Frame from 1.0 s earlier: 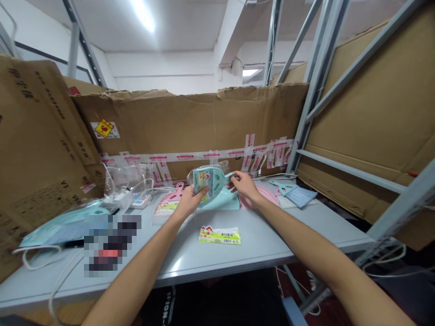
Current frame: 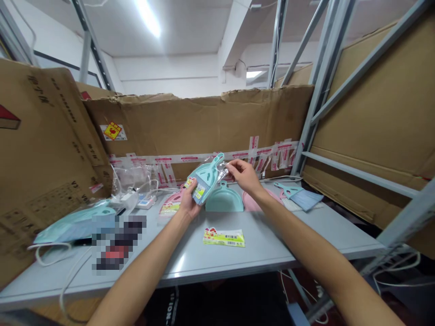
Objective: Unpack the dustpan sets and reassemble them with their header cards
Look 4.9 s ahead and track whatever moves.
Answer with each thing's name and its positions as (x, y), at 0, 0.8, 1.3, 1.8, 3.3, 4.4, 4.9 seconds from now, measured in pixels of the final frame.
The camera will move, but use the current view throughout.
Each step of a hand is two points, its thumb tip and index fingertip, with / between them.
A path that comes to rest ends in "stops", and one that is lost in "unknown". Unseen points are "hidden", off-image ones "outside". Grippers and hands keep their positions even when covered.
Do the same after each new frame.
teal dustpan: (207, 177) (199, 182) (195, 185) (191, 179) (233, 177) (218, 199) (217, 204)
teal brush with blue bristles: (205, 180) (200, 183) (198, 185) (194, 188) (233, 181) (218, 201) (286, 165)
clear plastic bag: (212, 175) (154, 145) (120, 172) (129, 179) stops
green and yellow header card: (196, 188) (195, 188) (195, 188) (192, 190) (217, 231) (222, 239) (222, 239)
right hand: (225, 164)/(228, 169) (162, 169)/(154, 175) (140, 185)/(141, 187) (176, 165)/(168, 161) (235, 162)/(237, 160) (214, 183)/(218, 180) (263, 153)/(264, 155)

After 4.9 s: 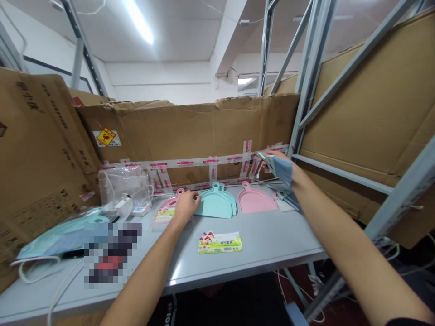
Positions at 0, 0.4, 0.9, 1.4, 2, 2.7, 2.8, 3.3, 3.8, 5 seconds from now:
teal brush with blue bristles: (279, 168) (280, 194) (285, 194) stops
pink dustpan: (169, 207) (169, 207) (178, 209) (174, 190) (207, 173) (205, 184) (206, 185) (200, 181) (196, 178) (190, 174)
pink brush with white bristles: (169, 207) (173, 208) (178, 208) (174, 190) (207, 174) (204, 186) (205, 187) (200, 183) (195, 183) (194, 190)
clear plastic bag: (167, 213) (167, 213) (177, 214) (174, 196) (205, 178) (206, 185) (207, 186) (198, 180) (199, 177) (191, 166)
green and yellow header card: (165, 214) (165, 214) (177, 213) (174, 199) (203, 183) (196, 193) (198, 195) (188, 187) (187, 191) (185, 195)
left hand: (199, 197)/(200, 198) (184, 192)/(183, 194) (172, 201)/(171, 204) (161, 182)/(162, 184) (192, 182)/(202, 184) (202, 194)/(201, 197) (202, 194)/(200, 198) (194, 186)/(194, 187) (186, 185)/(191, 180) (182, 188)/(186, 182)
right hand: (256, 157)/(257, 159) (271, 177)/(270, 177) (239, 176)/(241, 180) (195, 184)/(196, 185) (210, 181)/(213, 178) (225, 174)/(222, 175) (225, 175)/(221, 175) (221, 173)/(218, 165) (205, 163)/(208, 165) (191, 147)/(196, 151)

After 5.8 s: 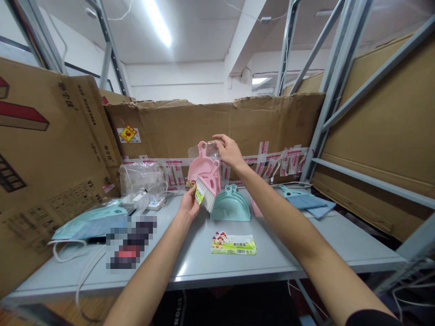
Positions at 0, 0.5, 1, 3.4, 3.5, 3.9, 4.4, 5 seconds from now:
pink dustpan: (203, 170) (206, 173) (212, 176) (198, 204) stops
pink brush with white bristles: (207, 187) (209, 190) (212, 191) (204, 200) (219, 190) (296, 189) (303, 196) (303, 196)
clear plastic bag: (208, 158) (210, 161) (214, 162) (135, 181) stops
green and yellow header card: (197, 193) (196, 194) (198, 194) (192, 233) (212, 236) (231, 245) stops
left hand: (197, 185)/(200, 180) (197, 184)/(194, 182) (199, 184)/(197, 182) (209, 226)/(205, 229) (228, 240)/(227, 225) (240, 243)/(239, 228) (215, 201)/(212, 204) (206, 195)/(204, 201)
right hand: (214, 141)/(210, 139) (213, 140)/(214, 146) (216, 151)/(216, 154) (203, 175)/(207, 182) (214, 166)/(216, 173) (272, 172)/(276, 177) (264, 182)/(265, 184) (242, 197)/(240, 197)

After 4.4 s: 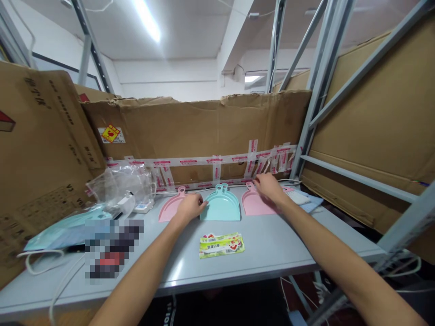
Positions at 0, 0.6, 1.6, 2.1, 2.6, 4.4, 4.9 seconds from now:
teal dustpan: (221, 206) (210, 206) (196, 202) (190, 209) (195, 214) (190, 204) (190, 204)
left hand: (205, 202)/(202, 205) (195, 196)/(193, 202) (179, 198)/(180, 201) (176, 194)/(176, 196) (198, 205)/(198, 204) (232, 240)/(233, 229) (236, 253)/(242, 236)
right hand: (254, 181)/(255, 183) (233, 197)/(230, 197) (238, 194)/(235, 196) (237, 195)/(233, 192) (236, 197)/(231, 194) unknown

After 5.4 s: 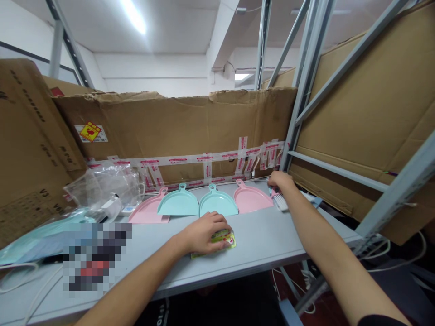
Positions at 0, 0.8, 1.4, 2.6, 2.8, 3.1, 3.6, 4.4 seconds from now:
pink dustpan: (148, 210) (148, 210) (148, 210) (152, 209) (152, 210) (152, 208) (135, 186) (199, 197)
pink brush with white bristles: (279, 198) (279, 200) (290, 197) (290, 197) (290, 197) (290, 197) (290, 197) (278, 200)
left hand: (229, 247)/(233, 234) (225, 234)/(228, 226) (180, 190)/(176, 199) (145, 201)/(146, 200) (145, 202)/(148, 201) (146, 195)/(150, 194) (120, 179)/(124, 170) (188, 193)/(188, 185)
right hand: (264, 182)/(270, 181) (266, 176)/(271, 175) (231, 187)/(227, 188) (244, 177)/(242, 178) (244, 177)/(242, 178) (244, 177)/(242, 178) (245, 176)/(243, 177) (268, 182)/(273, 183)

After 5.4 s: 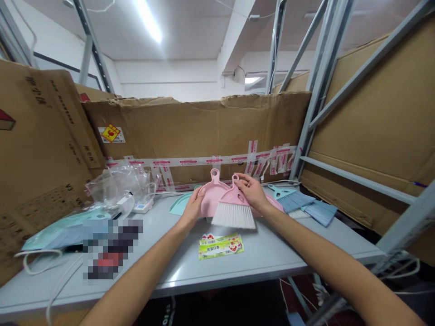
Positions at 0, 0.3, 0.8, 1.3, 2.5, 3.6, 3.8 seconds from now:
pink brush with white bristles: (234, 206) (228, 206) (222, 202) (218, 204) (214, 205) stops
left hand: (205, 189)/(207, 187) (222, 198)/(219, 190) (213, 192)/(215, 187) (213, 193)/(213, 186) (213, 195)/(213, 189) (213, 194)/(212, 193) (211, 191)/(210, 190)
right hand: (234, 179)/(234, 176) (227, 181)/(227, 175) (224, 188)/(222, 188) (217, 187)/(218, 190) (215, 195)/(214, 194) (214, 195)/(213, 195) (212, 196)/(212, 197)

